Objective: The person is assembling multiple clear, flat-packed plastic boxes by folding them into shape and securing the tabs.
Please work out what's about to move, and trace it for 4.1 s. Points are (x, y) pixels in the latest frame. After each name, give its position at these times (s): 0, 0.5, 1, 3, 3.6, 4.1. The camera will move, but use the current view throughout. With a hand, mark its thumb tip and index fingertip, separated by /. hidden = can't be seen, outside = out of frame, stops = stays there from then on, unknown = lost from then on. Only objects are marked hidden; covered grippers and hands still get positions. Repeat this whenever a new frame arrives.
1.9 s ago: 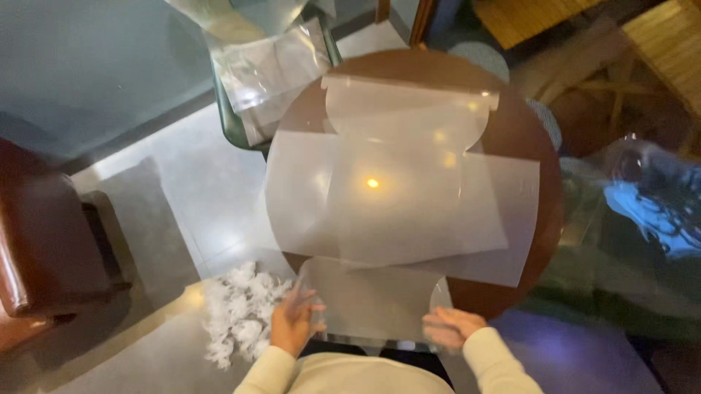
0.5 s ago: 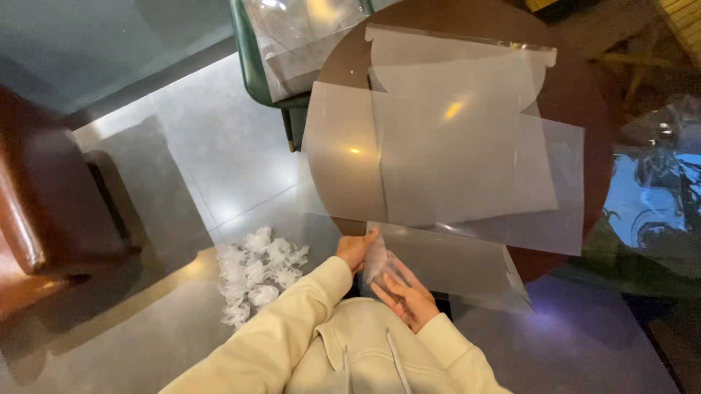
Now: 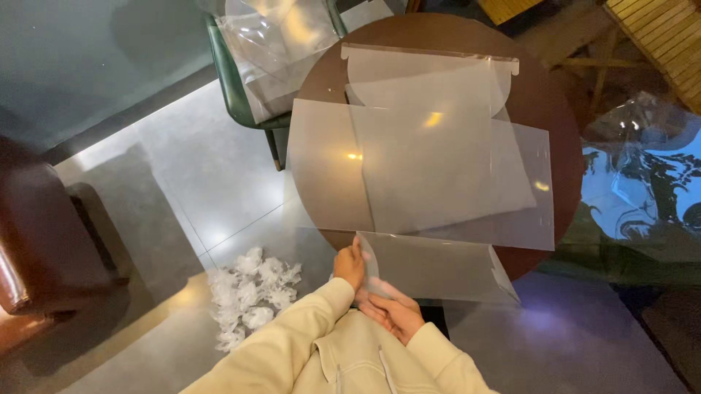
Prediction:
translucent flat-packed plastic box: (425, 175) (426, 177) (427, 181) (421, 181) (420, 143) (429, 118)
left hand: (356, 238)/(361, 261) (357, 235)/(361, 252) (361, 237)/(364, 252) (345, 238)/(346, 238) (369, 93)/(342, 96) (378, 75)/(373, 59)
right hand: (370, 293)/(373, 281) (369, 295)/(373, 282) (364, 296)/(359, 295) (480, 116)/(494, 113) (490, 114)/(499, 86) (479, 106)/(484, 78)

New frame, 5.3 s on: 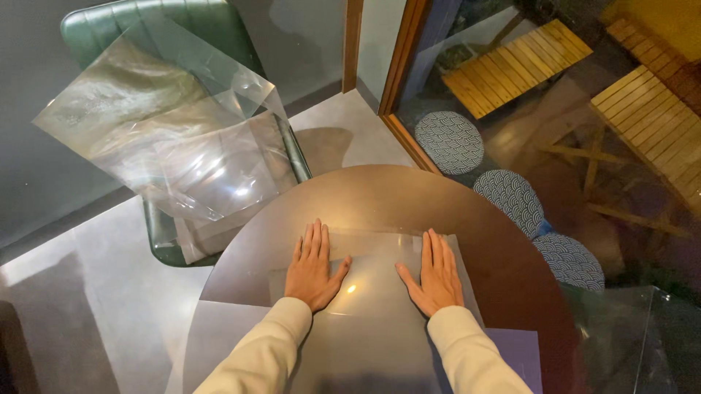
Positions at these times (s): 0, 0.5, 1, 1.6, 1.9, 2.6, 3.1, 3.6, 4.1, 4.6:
translucent flat-packed plastic box: (370, 339) (376, 332) outside outside outside outside outside outside outside outside
left hand: (351, 261)/(326, 229) (309, 256)/(304, 222) (287, 317)/(294, 288) outside outside (352, 388)/(340, 341) (365, 377)/(348, 332) (310, 383)/(298, 344) (294, 390)/(266, 366) (255, 317)/(280, 308)
right hand: (400, 266)/(425, 235) (458, 265)/(473, 236) (501, 327)/(495, 290) outside outside (428, 386)/(432, 346) (397, 369)/(424, 336) (417, 383)/(445, 339) outside/(481, 368) (543, 364)/(522, 334)

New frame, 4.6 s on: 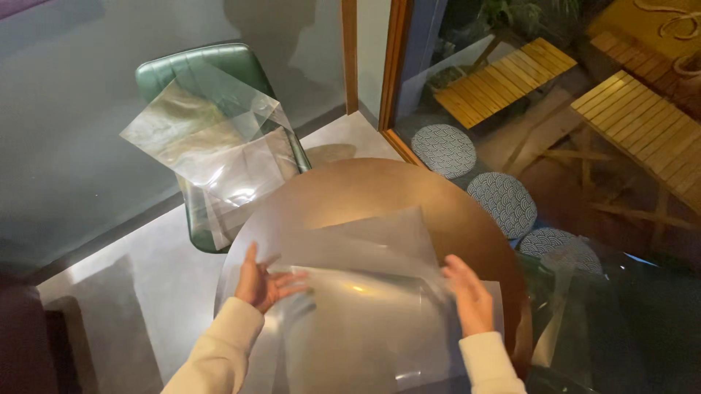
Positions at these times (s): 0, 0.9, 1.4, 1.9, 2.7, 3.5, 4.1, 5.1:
translucent flat-packed plastic box: (364, 334) (364, 325) (365, 341) (356, 342) (353, 344) (348, 340) (356, 333) (368, 308)
left hand: (260, 244)/(280, 251) (436, 324)/(423, 277) (408, 387)/(426, 313) (398, 364)/(414, 310) outside/(366, 340) outside/(366, 340) outside/(367, 343) (327, 335)/(313, 305)
right hand: (459, 273)/(452, 261) (483, 353)/(500, 369) outside/(478, 391) outside/(404, 341) (371, 346)/(368, 317) (395, 316)/(404, 294) (408, 392)/(413, 359) (439, 347)/(441, 346)

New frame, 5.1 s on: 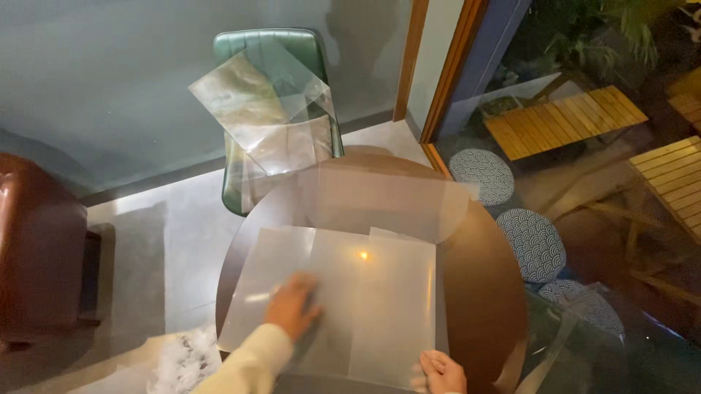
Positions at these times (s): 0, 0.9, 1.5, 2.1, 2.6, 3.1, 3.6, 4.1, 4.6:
left hand: (317, 308)/(311, 278) (267, 309)/(274, 277) (327, 316)/(334, 284) (339, 323)/(355, 297) (342, 267)/(349, 244) (350, 266)/(355, 239) (330, 294)/(327, 256) (324, 310)/(314, 268) (310, 345)/(322, 301)
right hand: (421, 353)/(423, 353) (387, 349)/(407, 302) (372, 358)/(388, 318) (366, 346)/(387, 324) (362, 351)/(390, 320) (360, 358)/(389, 321) (360, 356)/(392, 314) (362, 354)/(395, 309) (338, 351)/(353, 315)

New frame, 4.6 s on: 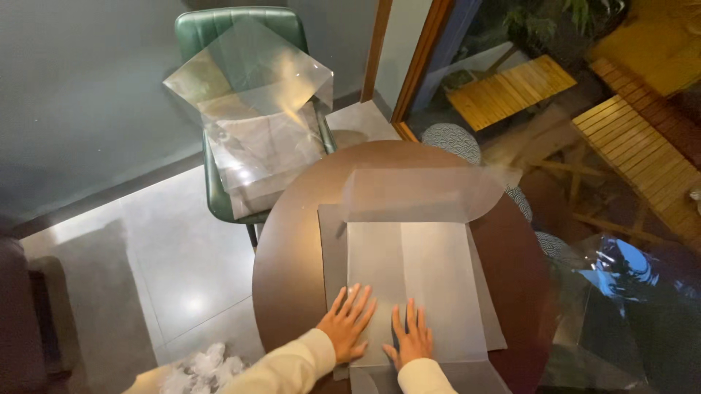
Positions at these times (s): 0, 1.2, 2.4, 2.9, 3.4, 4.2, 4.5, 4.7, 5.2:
translucent flat-packed plastic box: (414, 287) (412, 292) (407, 287) (417, 271) (407, 259) (401, 265) (400, 274) (402, 273) (405, 271)
left hand: (369, 346)/(377, 301) (361, 308)/(358, 273) (342, 344)/(326, 324) (341, 322)/(350, 316) (353, 376)/(354, 341) outside outside outside outside
right hand: (386, 345)/(395, 306) (380, 356)/(391, 309) (435, 342)/(445, 309) (483, 382)/(478, 366) (374, 381)/(373, 371) outside outside outside outside

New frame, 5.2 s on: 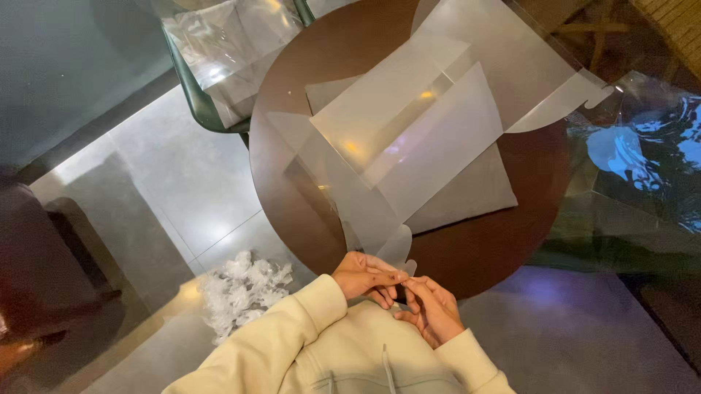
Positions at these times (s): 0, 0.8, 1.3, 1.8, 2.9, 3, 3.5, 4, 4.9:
translucent flat-packed plastic box: (410, 129) (409, 132) (409, 133) (408, 132) (406, 133) (407, 131) (405, 133) (405, 131) (428, 119)
thin clear protective film: hidden hidden hidden hidden hidden hidden (399, 264) (381, 234) (365, 181)
left hand: (405, 276)/(405, 279) (404, 281)/(402, 286) (404, 281)/(399, 284) (405, 281)/(403, 287) (399, 283)/(398, 285) (399, 286)/(397, 285) (395, 295)/(395, 293) (373, 262)/(368, 247) (344, 233)/(338, 214)
right hand: (408, 279)/(404, 286) (409, 284)/(399, 287) (409, 290)/(404, 287) (407, 284)/(407, 296) (404, 284)/(401, 275) (404, 280)/(401, 278) (414, 247)/(407, 252) (396, 224)/(392, 227) (385, 189)/(379, 201)

